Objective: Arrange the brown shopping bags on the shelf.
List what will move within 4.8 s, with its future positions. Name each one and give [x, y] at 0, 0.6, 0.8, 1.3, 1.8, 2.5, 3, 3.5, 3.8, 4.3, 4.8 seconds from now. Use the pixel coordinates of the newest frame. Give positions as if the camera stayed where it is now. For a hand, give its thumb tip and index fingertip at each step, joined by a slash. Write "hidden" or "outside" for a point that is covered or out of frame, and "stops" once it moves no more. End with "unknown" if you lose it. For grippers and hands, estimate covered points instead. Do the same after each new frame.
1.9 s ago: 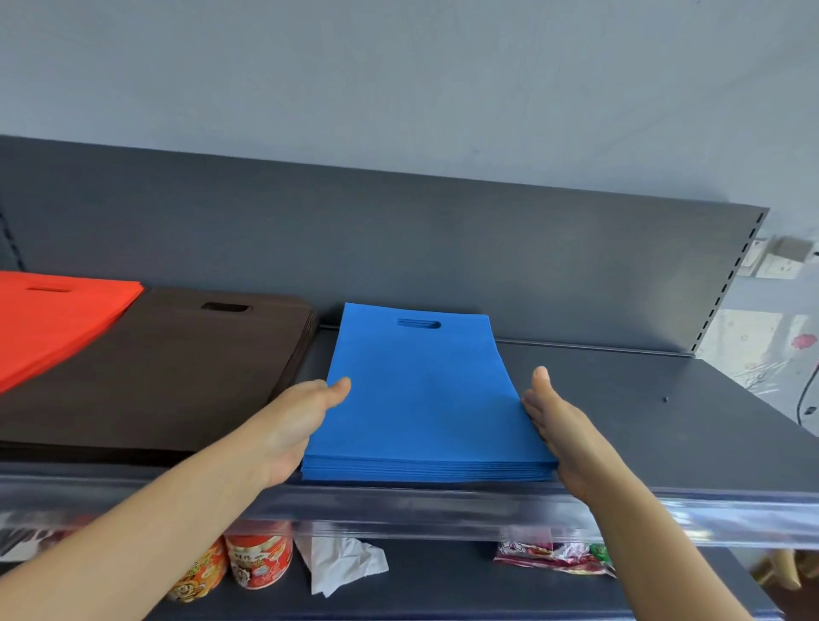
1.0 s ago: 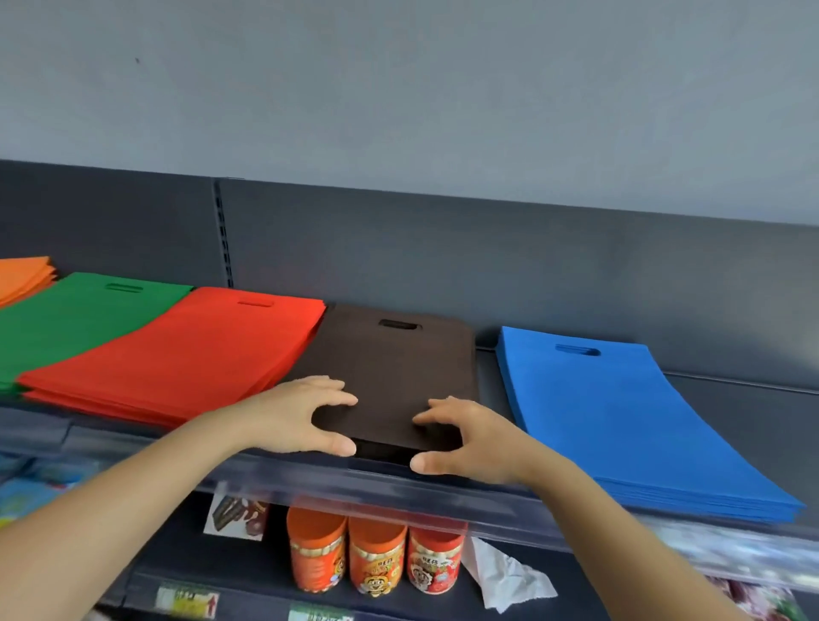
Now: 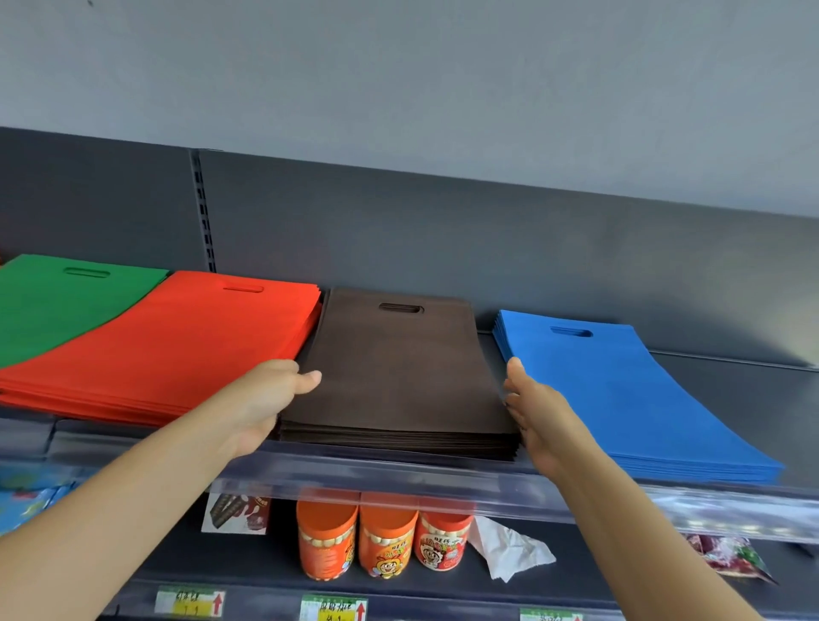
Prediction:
left hand: [325, 386]/[308, 368] [315, 401]/[323, 376] [305, 396]/[311, 371] [302, 410]/[311, 377] [311, 427]/[320, 374] [323, 420]/[329, 374] [324, 387]/[309, 351] [347, 324]/[343, 314] [345, 327]/[339, 308] [344, 331]/[331, 314] [342, 338]/[328, 319]
right hand: [499, 365]/[491, 383] [357, 430]/[351, 397] [327, 445]/[325, 402] [336, 432]/[323, 405] [327, 428]/[327, 403] [354, 393]/[359, 372] [463, 369]/[485, 354] [472, 322]/[485, 322] [473, 325]/[480, 326] [481, 331]/[483, 330] [483, 328]/[482, 334]

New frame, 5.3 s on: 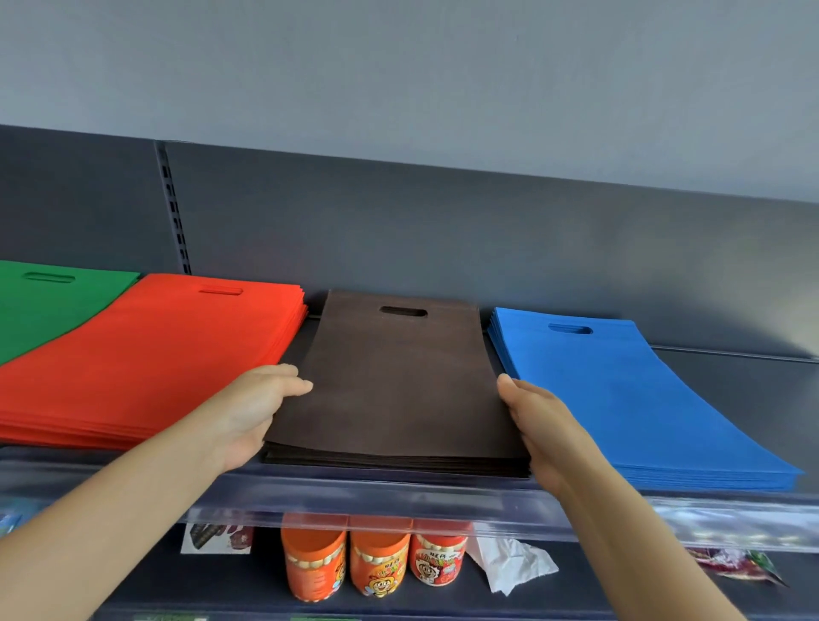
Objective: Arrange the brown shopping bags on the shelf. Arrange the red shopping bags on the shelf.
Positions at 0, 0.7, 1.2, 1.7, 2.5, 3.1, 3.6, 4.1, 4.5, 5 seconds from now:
stack of brown shopping bags: [401, 378] [382, 376] [382, 376] [392, 371] [415, 377] stops
stack of red shopping bags: [160, 356] [160, 356] [160, 356] [160, 356] [160, 356] [146, 359] [152, 360] [142, 359] [134, 359] [136, 354]
left hand: [309, 394]/[303, 370] [242, 369]/[242, 335] [257, 427]/[277, 379] [300, 426]/[295, 375] [87, 428]/[112, 373] [32, 360]/[51, 333] [43, 354]/[67, 347] [24, 340]/[72, 351] [35, 410]/[75, 356] [19, 431]/[50, 375]
right hand: [496, 367]/[489, 378] [405, 382]/[418, 341] [325, 454]/[340, 385] [395, 420]/[408, 395] [136, 442]/[157, 393] [174, 355]/[224, 356] [197, 334]/[242, 348] [176, 324]/[250, 344] [157, 374]/[224, 332] [55, 435]/[88, 388]

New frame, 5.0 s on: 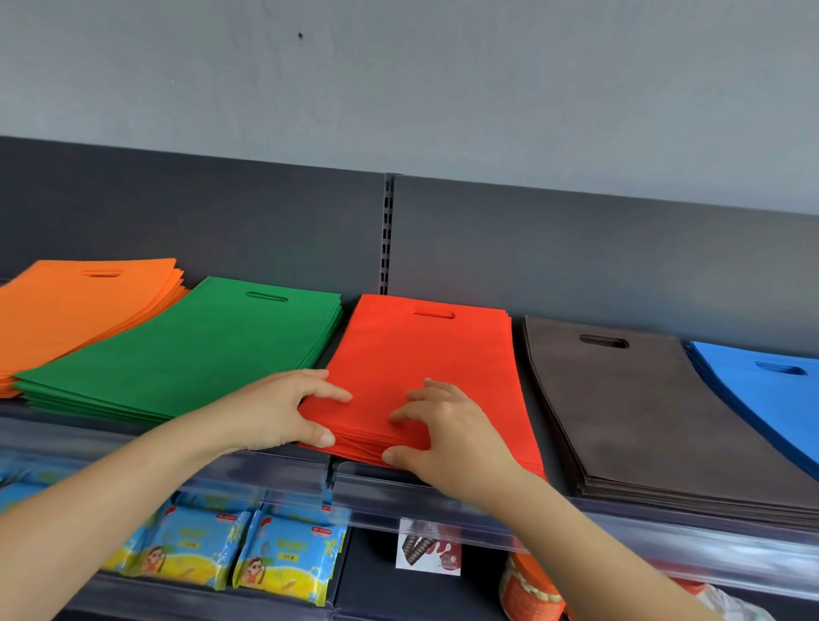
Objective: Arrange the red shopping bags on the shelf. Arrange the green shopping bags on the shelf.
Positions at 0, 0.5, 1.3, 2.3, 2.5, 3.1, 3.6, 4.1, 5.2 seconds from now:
left hand: [337, 444]/[360, 394] [328, 447]/[355, 397] [319, 443]/[347, 393] [351, 362]/[335, 349] [353, 360]/[333, 344] [366, 322]/[347, 316] [360, 313]/[343, 310] [350, 365]/[338, 360] [212, 366]/[222, 330]
right hand: [380, 452]/[383, 407] [372, 457]/[379, 402] [373, 444]/[380, 430] [473, 379]/[477, 380] [482, 368]/[496, 362] [491, 349]/[488, 346] [498, 342]/[511, 342] [509, 393]/[521, 385] [310, 422]/[321, 370]

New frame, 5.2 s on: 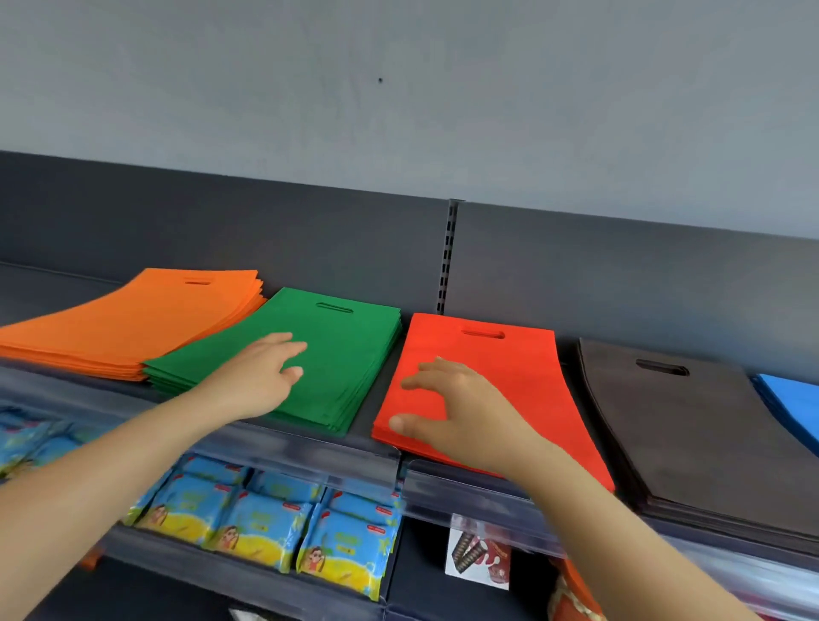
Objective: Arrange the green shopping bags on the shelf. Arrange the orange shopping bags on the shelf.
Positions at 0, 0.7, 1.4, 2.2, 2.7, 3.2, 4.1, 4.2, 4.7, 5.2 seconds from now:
stack of green shopping bags: [297, 356] [284, 353] [282, 349] [309, 362] [304, 361] [289, 353] [289, 350] [283, 348] [304, 360] [304, 360]
left hand: [301, 366]/[307, 335] [196, 350]/[199, 338] [210, 395]/[228, 354] [250, 327]/[249, 313] [238, 319]/[239, 311] [215, 348]/[222, 337] [215, 390]/[241, 357] [202, 388]/[240, 357] [218, 362]/[220, 334] [68, 312]/[77, 297]
right hand: [390, 419]/[396, 375] [297, 373]/[341, 355] [276, 411]/[299, 376] [348, 336]/[384, 333] [345, 341]/[382, 334] [307, 386]/[350, 365] [276, 426]/[293, 423] [256, 406]/[289, 398] [299, 380]/[339, 354] [121, 331]/[155, 317]

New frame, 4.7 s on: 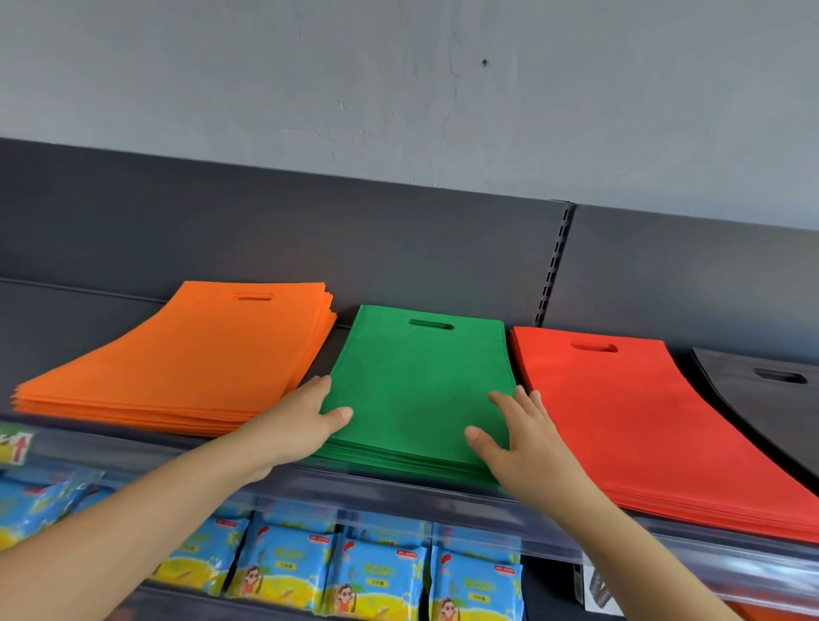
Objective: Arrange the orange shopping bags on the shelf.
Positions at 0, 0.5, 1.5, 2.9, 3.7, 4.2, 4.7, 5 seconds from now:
stack of orange shopping bags: [207, 352] [207, 352] [208, 360] [167, 352] [151, 349] [171, 350] [154, 349] [187, 356]
left hand: [350, 406]/[330, 367] [143, 352]/[141, 330] [143, 301]/[146, 303] [52, 314]/[124, 335] [26, 402]/[111, 371] [77, 416]/[124, 361] [21, 385]/[116, 337] [111, 341]/[126, 329]
right hand: [466, 426]/[488, 387] [253, 383]/[272, 356] [271, 310]/[306, 309] [237, 370]/[282, 349] [182, 447]/[203, 427] [187, 430]/[206, 394] [186, 392]/[236, 350] [225, 360]/[281, 350]

